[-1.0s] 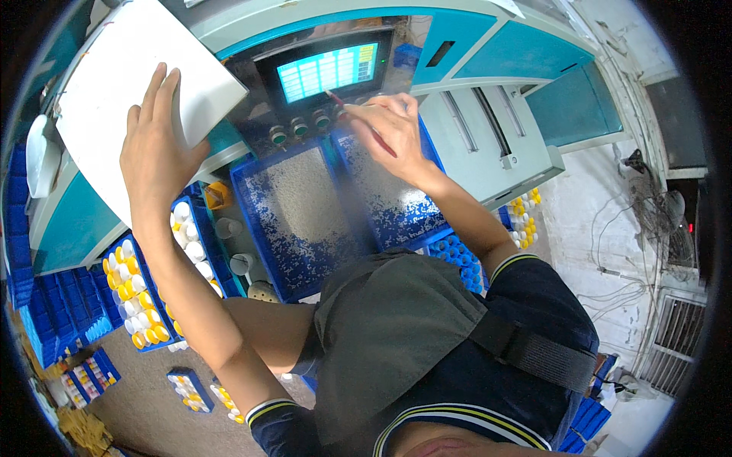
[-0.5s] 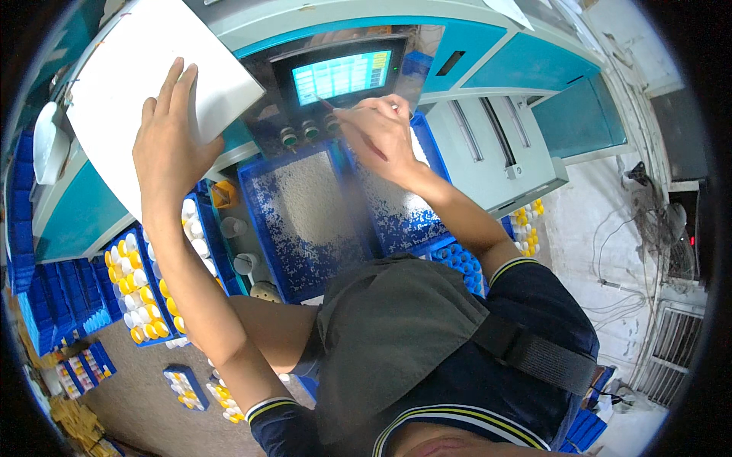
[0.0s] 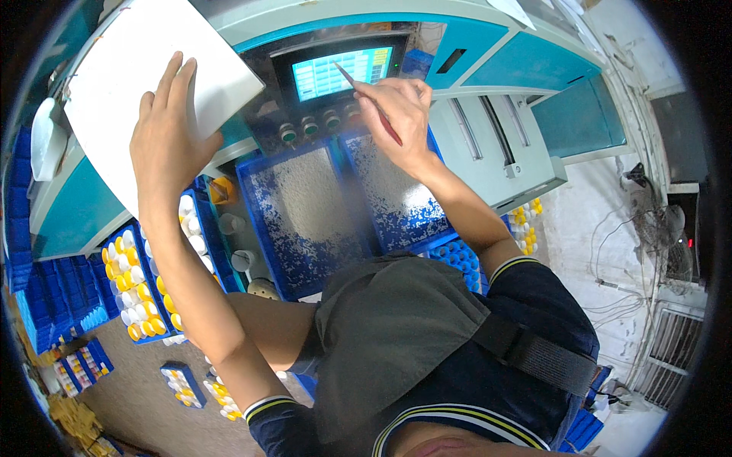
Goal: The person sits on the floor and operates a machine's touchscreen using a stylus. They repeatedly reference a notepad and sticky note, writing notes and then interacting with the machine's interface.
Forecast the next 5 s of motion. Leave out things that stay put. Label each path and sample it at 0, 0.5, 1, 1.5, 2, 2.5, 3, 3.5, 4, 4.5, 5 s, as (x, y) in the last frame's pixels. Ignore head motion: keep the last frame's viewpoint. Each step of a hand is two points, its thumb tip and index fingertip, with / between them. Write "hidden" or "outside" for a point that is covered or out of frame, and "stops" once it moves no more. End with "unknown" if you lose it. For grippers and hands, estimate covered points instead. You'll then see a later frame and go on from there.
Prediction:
red pen-like stylus: (369, 104) (381, 111) (378, 123) (347, 130) (348, 131) (348, 130) (361, 126) (361, 126) (397, 101) (376, 114) (396, 108)
right hand: (362, 102)/(355, 87) (372, 106)/(368, 92) (372, 120)/(368, 107) (341, 132)/(337, 117) (340, 132)/(336, 117) (344, 132)/(338, 116) (353, 127)/(351, 114) (352, 126)/(350, 111) (387, 97)/(386, 82) (367, 111)/(364, 99) (386, 103)/(383, 89)

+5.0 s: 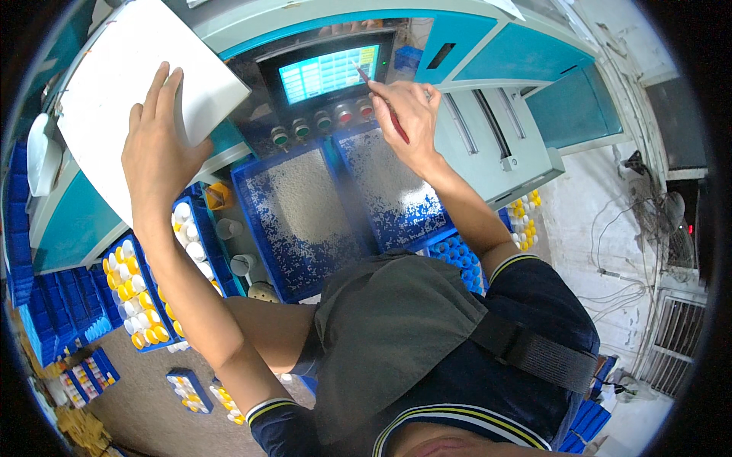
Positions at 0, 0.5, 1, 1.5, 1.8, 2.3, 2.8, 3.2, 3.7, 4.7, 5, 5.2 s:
red pen-like stylus: (385, 106) (376, 120) (368, 123) (378, 120) (378, 119) (399, 105) (386, 104) (394, 98) (392, 96) (381, 107) (374, 108) (368, 109)
right hand: (376, 103)/(372, 89) (368, 115)/(363, 103) (363, 123)/(357, 109) (374, 118)/(369, 106) (374, 116)/(370, 103) (388, 100)/(386, 85) (374, 99)/(373, 84) (383, 91)/(380, 77) (380, 92)/(380, 76) (367, 110)/(370, 88) (363, 110)/(362, 88) (358, 112)/(356, 89)

